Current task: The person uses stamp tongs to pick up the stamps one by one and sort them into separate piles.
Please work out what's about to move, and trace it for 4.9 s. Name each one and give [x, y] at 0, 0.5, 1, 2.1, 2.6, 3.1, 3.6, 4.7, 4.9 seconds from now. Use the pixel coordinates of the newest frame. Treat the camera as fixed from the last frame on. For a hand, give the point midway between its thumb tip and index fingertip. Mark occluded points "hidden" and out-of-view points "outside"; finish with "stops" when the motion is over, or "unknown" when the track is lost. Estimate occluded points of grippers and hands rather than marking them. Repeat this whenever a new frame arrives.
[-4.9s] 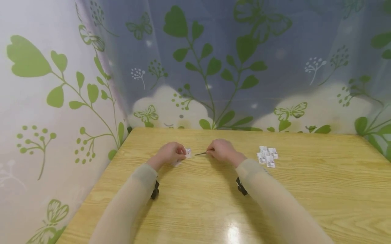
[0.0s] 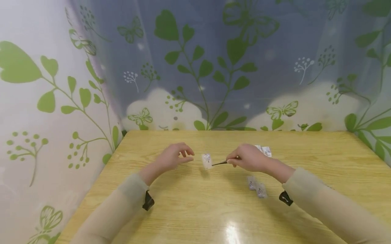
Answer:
black stamp tongs: [222, 163] [229, 179] [228, 183] [228, 177] [229, 177] [228, 177] [228, 179] [246, 174] [259, 174]
stamp in small clear sleeve: [207, 161] [214, 179] [215, 185] [218, 184] [216, 184] [216, 184] [216, 183] [231, 174] [242, 173]
left hand: [194, 155] [211, 170] [213, 178] [213, 181] [213, 179] [214, 178] [213, 178] [188, 162] [178, 159]
right hand: [226, 160] [232, 175] [233, 179] [231, 175] [231, 175] [231, 175] [230, 176] [249, 171] [261, 171]

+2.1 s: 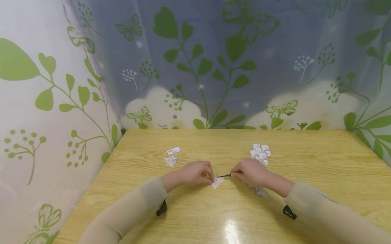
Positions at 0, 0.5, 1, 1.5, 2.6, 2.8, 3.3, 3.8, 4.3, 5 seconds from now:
black stamp tongs: [227, 176] [228, 176] [228, 176] [227, 177] [246, 172] [258, 173] [287, 180] [285, 188] [277, 182] [274, 172]
stamp in small clear sleeve: [217, 182] [215, 182] [215, 182] [215, 181] [230, 172] [241, 171] [269, 176] [267, 186] [260, 179] [259, 179]
left hand: [212, 180] [212, 177] [213, 177] [212, 177] [187, 161] [177, 157] [171, 158] stops
right hand: [230, 173] [230, 174] [231, 173] [230, 174] [248, 169] [260, 170] [288, 180] [285, 188] [276, 181] [273, 171]

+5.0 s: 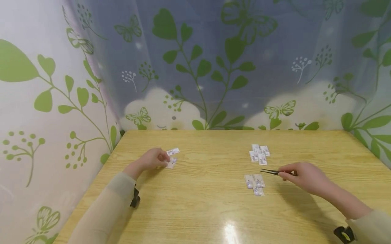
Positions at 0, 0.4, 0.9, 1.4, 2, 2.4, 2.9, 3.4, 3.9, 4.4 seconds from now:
black stamp tongs: [273, 172] [242, 161] [211, 154] [198, 153] [186, 161] [183, 160] [183, 160] [195, 157] [220, 169] [226, 181]
stamp in small clear sleeve: [172, 162] [172, 162] [172, 162] [172, 162] [172, 162] [171, 162] [172, 162] [183, 159] [206, 171] [213, 182]
left hand: [170, 161] [170, 161] [170, 161] [169, 161] [170, 159] [170, 160] [170, 159] [170, 159] [194, 163] [207, 182]
right hand: [272, 172] [244, 159] [214, 151] [201, 151] [189, 158] [186, 158] [186, 158] [199, 156] [223, 166] [228, 177]

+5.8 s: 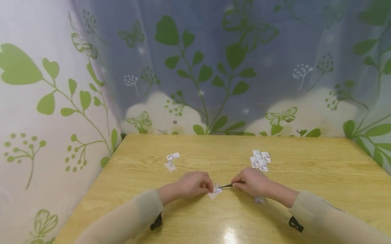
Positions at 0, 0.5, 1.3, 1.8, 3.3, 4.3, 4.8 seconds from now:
black stamp tongs: [228, 186] [231, 192] [225, 189] [225, 192] [230, 187] [285, 182] [282, 193]
stamp in small clear sleeve: [215, 192] [218, 193] [218, 193] [216, 195] [216, 192] [267, 185] [267, 198]
left hand: [210, 188] [211, 187] [211, 188] [211, 187] [200, 176] [172, 165] [172, 165]
right hand: [230, 181] [232, 187] [228, 186] [227, 189] [232, 183] [289, 183] [284, 192]

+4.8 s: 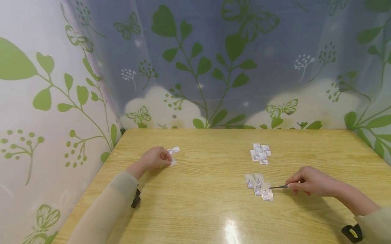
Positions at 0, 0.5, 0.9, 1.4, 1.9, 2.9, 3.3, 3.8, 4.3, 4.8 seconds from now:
black stamp tongs: [282, 186] [284, 183] [267, 168] [229, 157] [198, 155] [187, 160] [184, 160] [182, 159] [182, 159] [198, 158]
stamp in small clear sleeve: [173, 162] [173, 162] [173, 162] [173, 162] [173, 162] [172, 161] [172, 161] [171, 162] [172, 161] [185, 159]
left hand: [172, 160] [172, 160] [172, 160] [172, 160] [172, 160] [171, 158] [171, 159] [171, 159] [171, 159] [182, 157]
right hand: [284, 185] [285, 183] [268, 165] [231, 155] [202, 152] [190, 158] [189, 158] [186, 157] [186, 157] [202, 156]

